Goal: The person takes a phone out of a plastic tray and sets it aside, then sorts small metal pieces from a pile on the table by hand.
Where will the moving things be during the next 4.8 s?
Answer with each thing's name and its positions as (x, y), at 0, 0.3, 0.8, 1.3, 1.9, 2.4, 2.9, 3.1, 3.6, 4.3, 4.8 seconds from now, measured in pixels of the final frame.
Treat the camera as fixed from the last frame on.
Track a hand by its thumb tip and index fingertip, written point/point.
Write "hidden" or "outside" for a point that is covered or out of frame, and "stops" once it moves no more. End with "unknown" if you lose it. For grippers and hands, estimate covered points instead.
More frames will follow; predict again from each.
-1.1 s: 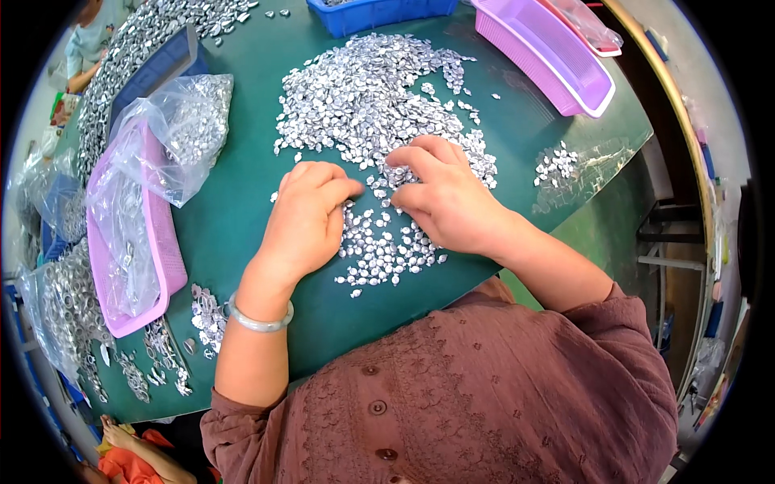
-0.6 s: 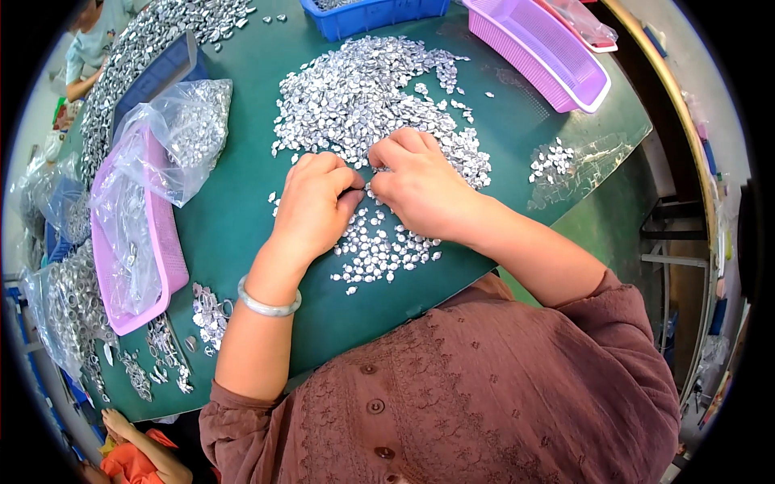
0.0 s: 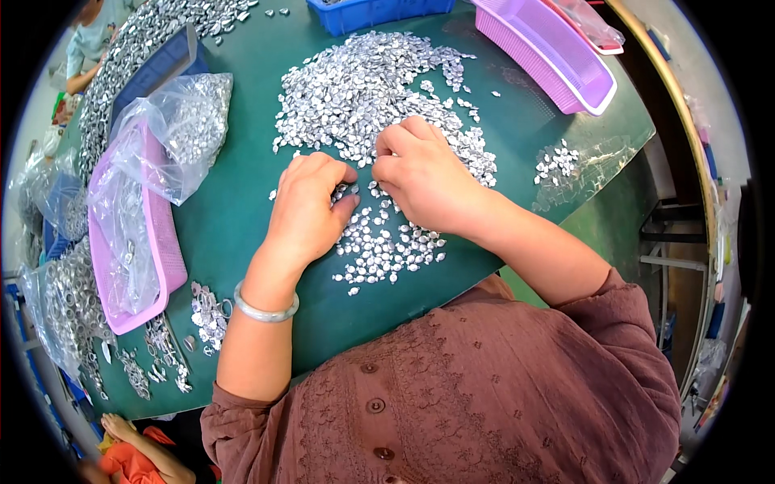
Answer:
left hand: (348, 197)/(348, 181) (347, 193)/(346, 181) (335, 179)/(339, 179) (333, 179)/(342, 172) (343, 204)/(371, 193) (367, 184)/(371, 176) (360, 194)/(362, 191) (359, 205)/(363, 200) (352, 206)/(364, 200) (357, 202)/(363, 206) (368, 216)/(373, 222)
right hand: (389, 182)/(385, 180) (383, 182)/(374, 181) (390, 200)/(392, 200) (400, 192)/(393, 192) (412, 202)/(399, 199) (414, 209)/(408, 210) (424, 202)/(423, 204) (424, 206)/(423, 208) (399, 195)/(389, 194) (374, 209)/(367, 203) (382, 223)/(378, 216)

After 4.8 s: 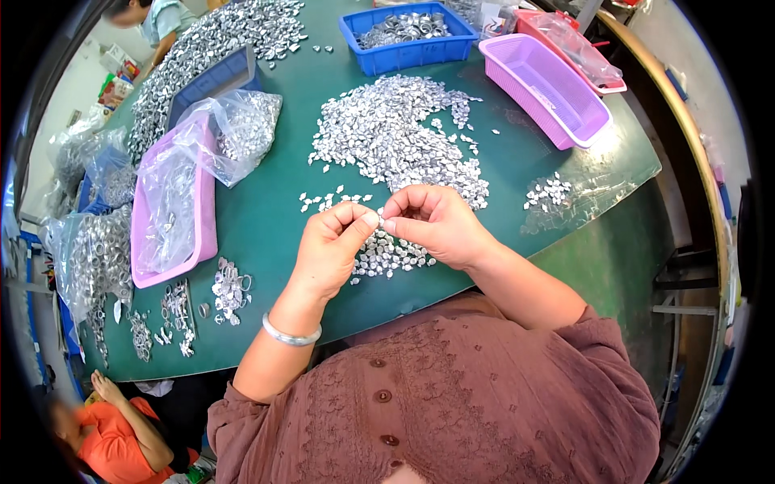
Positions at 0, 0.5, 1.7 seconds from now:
small silver metal piece: (380, 219) (382, 224) (352, 127)
left hand: (374, 217)/(378, 223) (377, 214)/(381, 225) (349, 122)/(350, 137)
right hand: (384, 223)/(382, 218) (384, 229)/(385, 223) (416, 222)/(415, 222)

